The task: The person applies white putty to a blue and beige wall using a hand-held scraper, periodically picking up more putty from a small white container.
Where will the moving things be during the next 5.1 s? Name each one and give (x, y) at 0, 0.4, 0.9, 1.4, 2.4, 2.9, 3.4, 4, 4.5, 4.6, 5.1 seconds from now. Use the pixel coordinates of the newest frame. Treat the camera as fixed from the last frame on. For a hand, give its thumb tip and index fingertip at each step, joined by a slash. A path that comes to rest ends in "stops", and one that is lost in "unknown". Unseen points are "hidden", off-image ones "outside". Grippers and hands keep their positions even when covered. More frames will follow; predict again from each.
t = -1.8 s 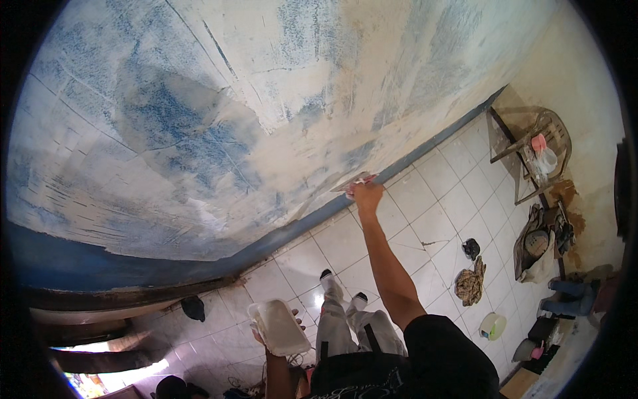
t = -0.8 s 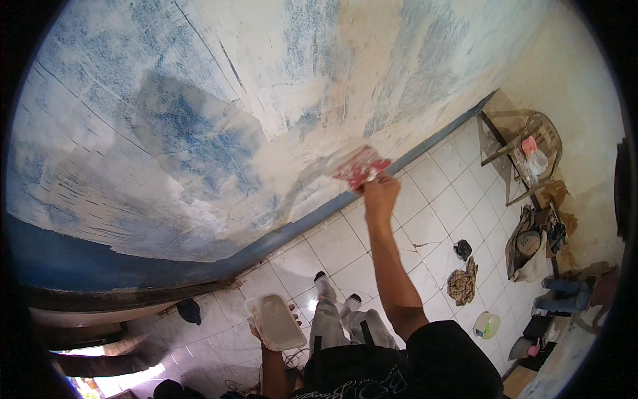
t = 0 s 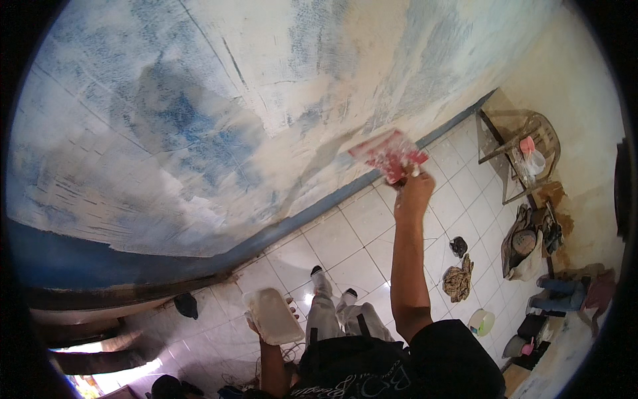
red putty scraper: (389, 155) (358, 171) (371, 120) (378, 172) (387, 159) (351, 154) (387, 147) (357, 143) (379, 165) (367, 176) (346, 156)
right hand: (410, 159)/(398, 160) (362, 167)/(358, 172) (372, 116)/(365, 124) (384, 166)/(379, 174) (395, 158)/(389, 164) (352, 151)/(351, 160) (401, 148)/(390, 153) (360, 141)/(356, 148) (389, 164)/(381, 169) (374, 175)/(368, 179) (347, 152)/(342, 160)

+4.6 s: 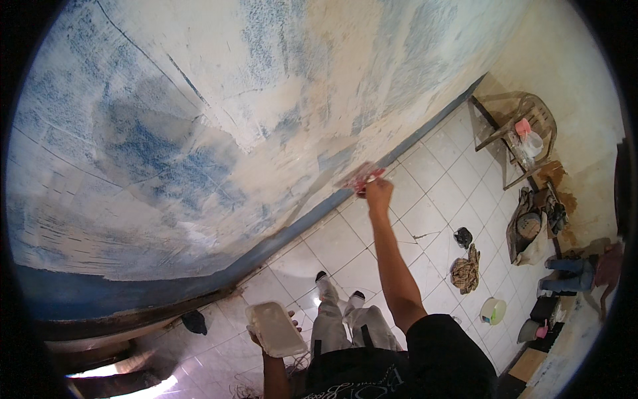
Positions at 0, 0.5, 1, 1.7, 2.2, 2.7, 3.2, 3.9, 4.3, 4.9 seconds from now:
red putty scraper: (361, 179) (338, 159) (370, 112) (396, 279) (391, 294) (422, 289) (408, 287) (352, 182) (352, 160) (344, 182)
white rectangular putty container: (276, 329) (276, 330) (278, 321) (352, 284) (378, 292) (388, 298) (362, 289) (281, 286) (270, 294) (254, 306)
left hand: (244, 327)/(273, 306) (241, 330)/(268, 308) (246, 319)/(277, 296) (310, 285)/(341, 262) (350, 287)/(373, 264) (358, 290)/(383, 268) (331, 285)/(352, 263) (248, 286)/(284, 258) unknown
right hand: (369, 176)/(362, 181) (339, 154)/(334, 163) (397, 117)/(384, 119) (406, 284)/(411, 272) (398, 296)/(405, 284) (424, 295)/(431, 280) (417, 293)/(414, 289) (360, 185)/(356, 184) (355, 156)/(352, 159) (349, 181)/(347, 181)

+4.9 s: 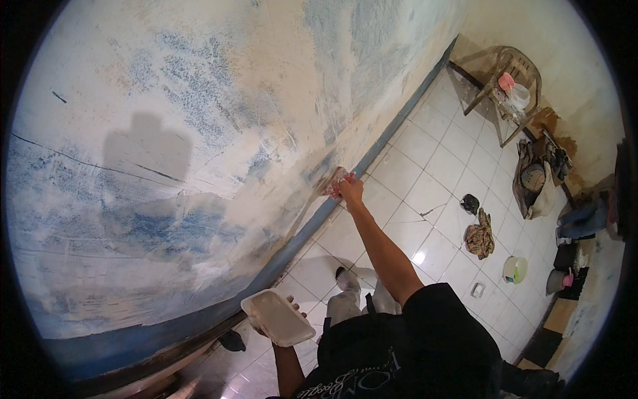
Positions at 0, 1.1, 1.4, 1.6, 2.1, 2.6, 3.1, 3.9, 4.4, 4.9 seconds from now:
red putty scraper: (337, 184) (337, 177) (334, 165) (331, 158) (348, 178) (311, 190) (338, 177) (320, 226) (303, 233) (312, 232)
left hand: (250, 322)/(275, 293) (250, 323)/(276, 294) (252, 320)/(279, 293) (250, 319)/(280, 290) (249, 320)/(275, 291) (238, 329)/(264, 299) (240, 321)/(269, 296) (241, 324)/(264, 299) (247, 333)/(269, 304) (251, 337)/(273, 308)
right hand: (341, 182)/(340, 182) (337, 174)/(334, 179) (336, 161)/(333, 167) (336, 149)/(332, 158) (352, 186)/(350, 183) (306, 209)/(310, 189) (330, 194)/(336, 176) (318, 233)/(321, 218) (301, 240)/(307, 221) (308, 241)/(313, 222)

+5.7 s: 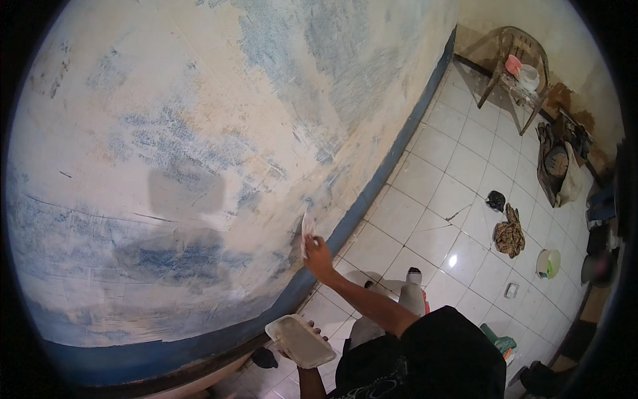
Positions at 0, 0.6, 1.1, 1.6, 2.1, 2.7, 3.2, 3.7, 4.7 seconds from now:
red putty scraper: (308, 233) (339, 184) (351, 194) (326, 189) (355, 199) (345, 163) (341, 218) (323, 195) (345, 188)
left hand: (274, 353)/(300, 325) (272, 355)/(291, 328) stops
right hand: (304, 254)/(304, 240) (339, 182)/(340, 188) (358, 194)/(355, 194) (328, 187)/(323, 192) (361, 193)/(359, 198) (359, 159)/(351, 165) (344, 213)/(340, 219) (327, 188)/(322, 197) (349, 181)/(345, 188)

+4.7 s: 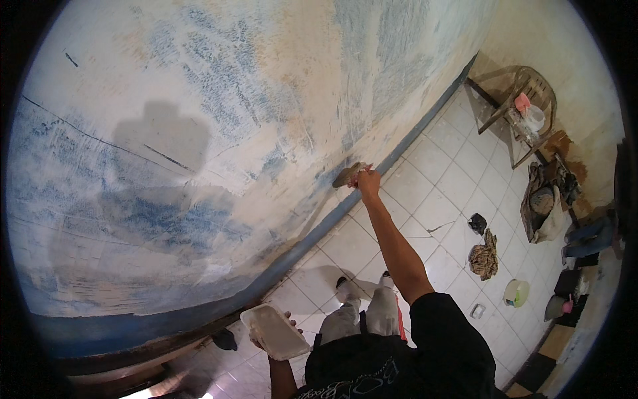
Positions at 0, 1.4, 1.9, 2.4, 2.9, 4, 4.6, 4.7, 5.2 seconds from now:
red putty scraper: (355, 177) (345, 174) (360, 191) (324, 189) (363, 179) (365, 195) (363, 177) (373, 179) (354, 183)
right hand: (361, 171)/(355, 176) (351, 166)/(347, 173) (370, 188)/(362, 191) (330, 179)/(324, 189) (375, 178)/(369, 180) (375, 193)/(368, 195) (371, 174)/(366, 176) (375, 183)/(374, 179) (350, 199)/(356, 182)

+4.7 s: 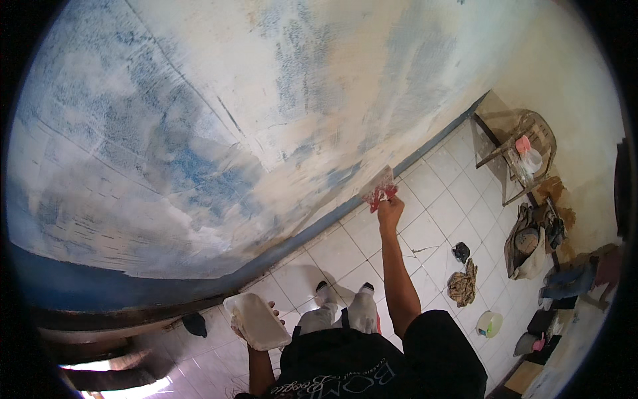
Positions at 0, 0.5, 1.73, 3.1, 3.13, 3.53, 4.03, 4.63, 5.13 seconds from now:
red putty scraper: (380, 189) (360, 190) (358, 198) (365, 188) (361, 189) (337, 182) (348, 203) (331, 196) (347, 203)
white rectangular putty container: (257, 320) (252, 320) (242, 309) (240, 311) (239, 311) (239, 316) (242, 315) (244, 316) (243, 321)
left hand: (229, 324)/(258, 299) (221, 323)/(249, 299) (216, 305)/(247, 289) (215, 308)/(239, 289) (214, 309)/(239, 289) (212, 314)/(237, 293) (213, 316)/(239, 293) (216, 317)/(241, 294) (216, 321)/(243, 299)
right hand: (381, 192)/(380, 189) (352, 204)/(361, 189) (350, 213)/(361, 199) (364, 192)/(361, 193) (363, 195)/(360, 196) (334, 187)/(336, 188) (339, 207)/(340, 208) (326, 198)/(325, 199) (349, 204)/(345, 203)

